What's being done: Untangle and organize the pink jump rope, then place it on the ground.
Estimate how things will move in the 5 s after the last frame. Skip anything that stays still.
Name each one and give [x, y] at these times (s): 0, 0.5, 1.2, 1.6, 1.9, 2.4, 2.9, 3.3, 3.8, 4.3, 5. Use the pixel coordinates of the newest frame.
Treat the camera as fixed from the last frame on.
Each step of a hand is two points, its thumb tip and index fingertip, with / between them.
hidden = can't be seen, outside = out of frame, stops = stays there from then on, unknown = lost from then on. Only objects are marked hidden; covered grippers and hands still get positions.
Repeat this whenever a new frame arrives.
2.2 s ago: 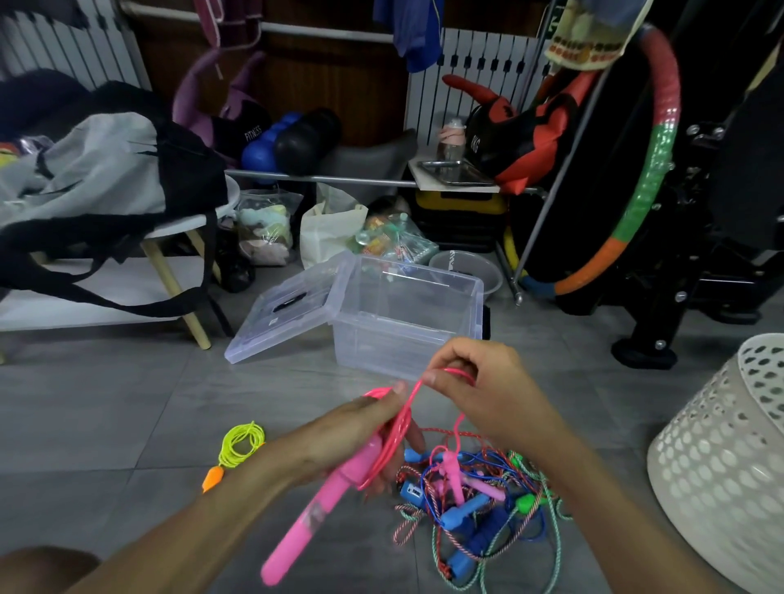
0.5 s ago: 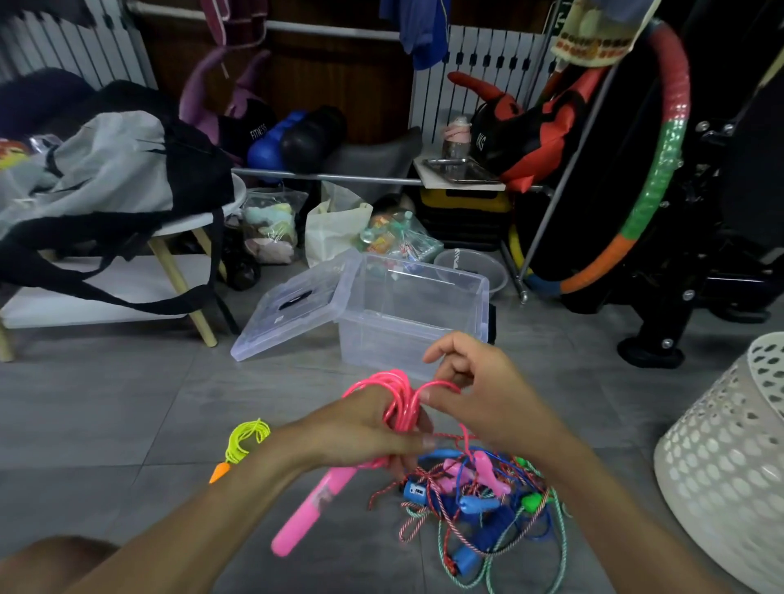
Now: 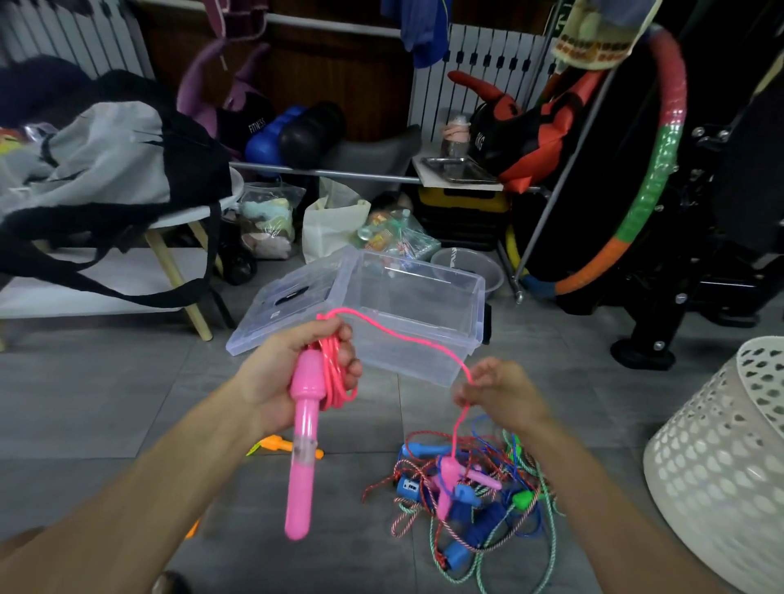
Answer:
pink jump rope: [328, 377] [344, 376] [361, 384] [386, 431] [394, 426] [401, 468] [410, 449] [417, 434] [406, 426] [406, 428] [385, 422]
left hand: [350, 322]/[352, 338] [353, 316]/[378, 330] [365, 328]/[378, 339] [420, 401]/[415, 426] [423, 459]/[424, 462] [437, 496]/[434, 508] [405, 441]/[400, 439] [398, 421]/[387, 413] [393, 399]/[387, 386] [403, 413]/[388, 413] [381, 404]/[378, 409]
right hand: [462, 399]/[468, 388] [445, 390]/[445, 408] [429, 429]/[461, 445] [442, 417]/[423, 401] [433, 389]/[438, 389] [424, 460]/[363, 398] [426, 416]/[426, 422] [424, 401]/[422, 410] [413, 391]/[414, 392] [415, 397]/[413, 393] [457, 396]/[442, 387]

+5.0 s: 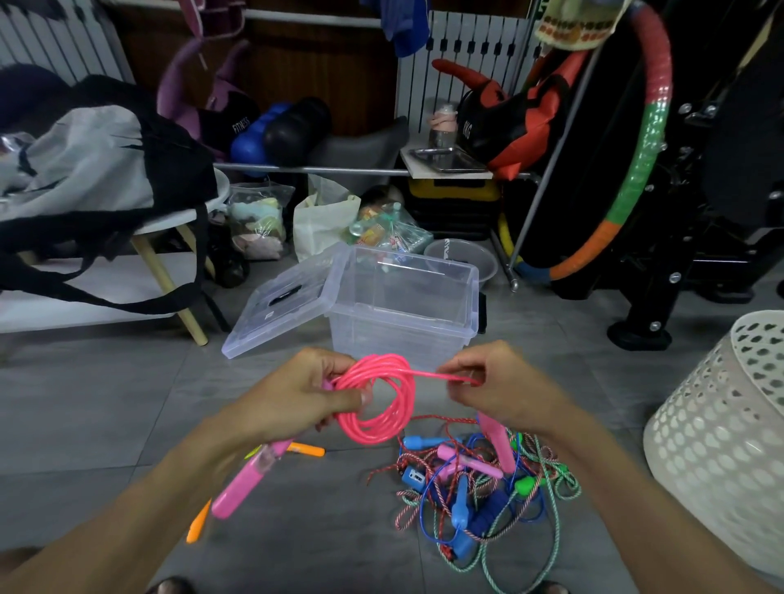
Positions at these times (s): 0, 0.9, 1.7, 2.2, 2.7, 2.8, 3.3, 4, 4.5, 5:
pink jump rope: [377, 416] [385, 428] [398, 414] [371, 370] [339, 375] [345, 378] [390, 392] [403, 420] [392, 397] [385, 392]
left hand: [372, 399]/[368, 404] [382, 428]/[378, 428] [395, 405]/[390, 393] [374, 369]/[363, 375] [334, 365]/[330, 376] [338, 372]/[334, 381] [383, 398]/[378, 397] [402, 423]/[399, 409] [388, 388]/[383, 383] [385, 382]/[374, 382]
right hand: [450, 386]/[435, 379] [446, 337]/[446, 341] [411, 374]/[396, 400] [374, 402]/[382, 371] [413, 415]/[409, 381] [455, 361]/[456, 333] [492, 325]/[496, 302] [449, 349]/[441, 343] [423, 374]/[402, 403] [434, 399]/[404, 391]

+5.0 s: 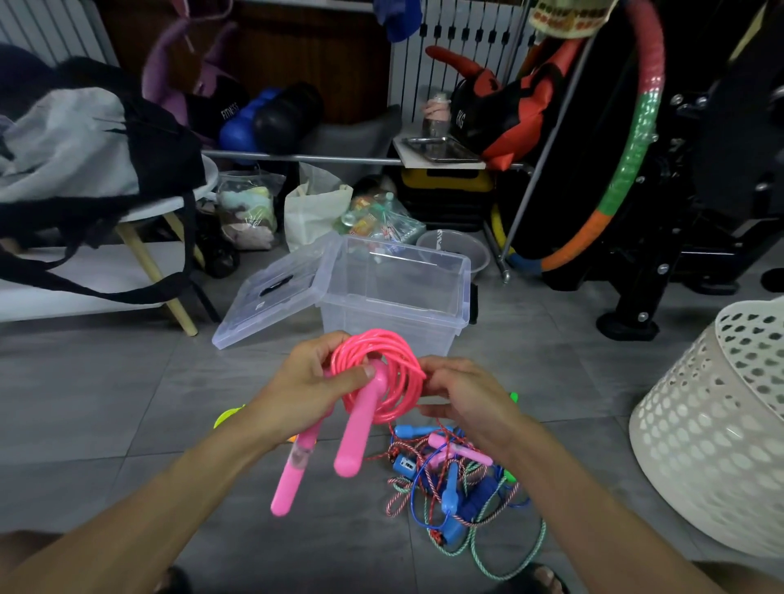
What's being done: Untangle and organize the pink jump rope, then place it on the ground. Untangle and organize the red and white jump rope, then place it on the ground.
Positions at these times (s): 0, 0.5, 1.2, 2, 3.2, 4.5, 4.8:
pink jump rope: [375, 380] [363, 359] [354, 369] [313, 433] [285, 390] [289, 407] [289, 407]
red and white jump rope with pink handles: [453, 453] [453, 453] [453, 453] [453, 453] [453, 453] [464, 398] [461, 345]
left hand: [375, 369]/[364, 369] [363, 355]/[352, 357] [344, 345]/[344, 355] [309, 418]/[300, 432] [291, 400]/[281, 400] [435, 437]/[439, 422] [428, 395]/[429, 377]
right hand: [424, 386]/[393, 378] [392, 393]/[393, 359] [403, 374]/[418, 375] [341, 394]/[338, 403] [308, 365]/[318, 357] [451, 427]/[456, 426] [429, 397]/[423, 391]

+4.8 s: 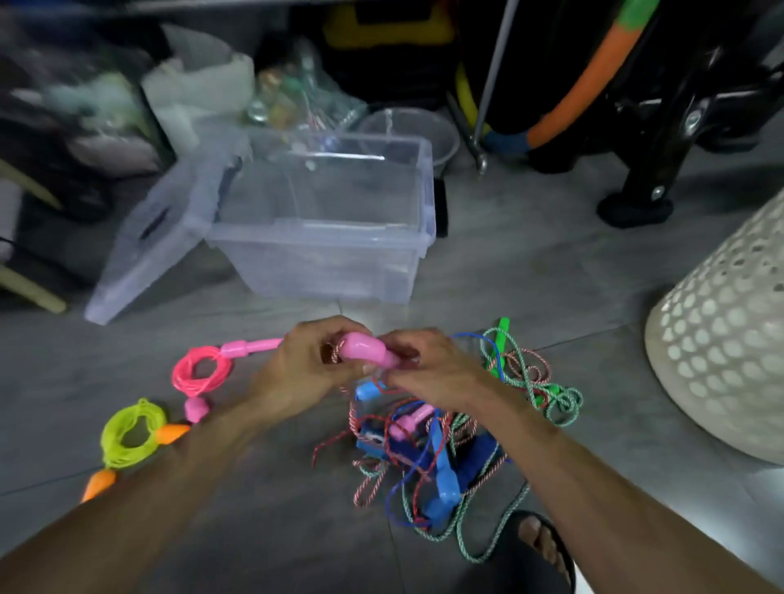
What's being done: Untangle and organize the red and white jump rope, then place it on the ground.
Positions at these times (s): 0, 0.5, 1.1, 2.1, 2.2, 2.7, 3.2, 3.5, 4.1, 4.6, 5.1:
left hand: [375, 373]/[375, 343] [134, 362]/[104, 363] [8, 397]/[34, 395] unknown
right hand: [380, 372]/[370, 363] [247, 360]/[277, 325] [164, 487]/[135, 519] [369, 329]/[383, 316] [397, 307]/[411, 302] [30, 431]/[30, 519] [285, 303]/[322, 304] [307, 213]/[321, 230] [231, 458]/[64, 459] [293, 390]/[304, 366] [353, 198]/[347, 205]

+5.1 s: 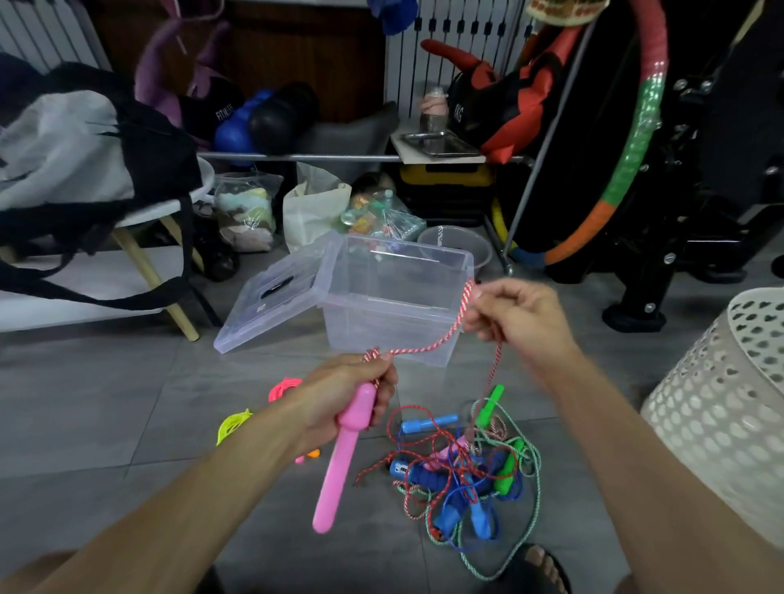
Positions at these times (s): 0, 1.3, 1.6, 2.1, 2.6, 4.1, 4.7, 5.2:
red and white jump rope with pink handles: [375, 367] [373, 386] [343, 340] [355, 368] [337, 353] [322, 342] [323, 343] [365, 392]
left hand: [397, 362]/[395, 383] [399, 396]/[397, 413] [366, 327]/[373, 339] [382, 364]/[379, 380] [351, 322]/[373, 302] [330, 309]/[339, 327] [332, 308]/[333, 283] [396, 367]/[393, 410]
right hand: [467, 296]/[467, 298] [425, 369]/[418, 354] [452, 385]/[457, 397] [474, 314]/[472, 319] [426, 370]/[405, 372] [484, 302]/[481, 305] [367, 395]/[373, 418] [425, 359]/[409, 346]

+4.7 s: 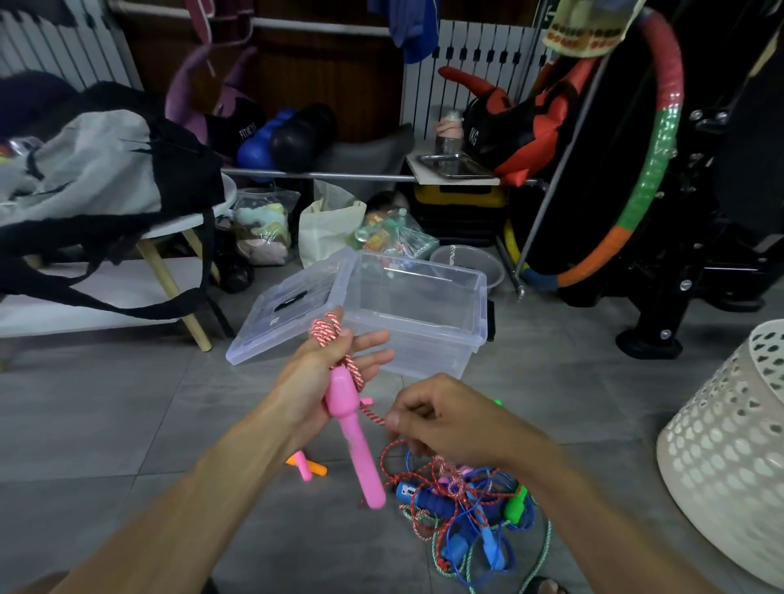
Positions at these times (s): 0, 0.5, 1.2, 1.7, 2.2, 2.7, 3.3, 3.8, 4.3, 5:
red and white jump rope with pink handles: [343, 361] [383, 413] [322, 365] [335, 352] [335, 357] [401, 419] [335, 354] [340, 366] [381, 401] [344, 374]
left hand: [353, 326]/[353, 302] [415, 388]/[410, 432] [343, 337]/[342, 349] [364, 333]/[363, 298] [365, 355]/[359, 308] [439, 431]/[457, 432] [347, 328]/[369, 307] [355, 334]/[359, 315] [410, 403]/[420, 372] [367, 357]/[384, 371]
right hand: [386, 416]/[392, 439] [445, 382]/[429, 368] [501, 328]/[506, 331] [402, 385]/[428, 407] [401, 406]/[391, 408] [424, 362]/[439, 363] [473, 369]/[471, 380] [429, 403]/[423, 414] [434, 387]/[422, 370] [466, 385]/[472, 390]

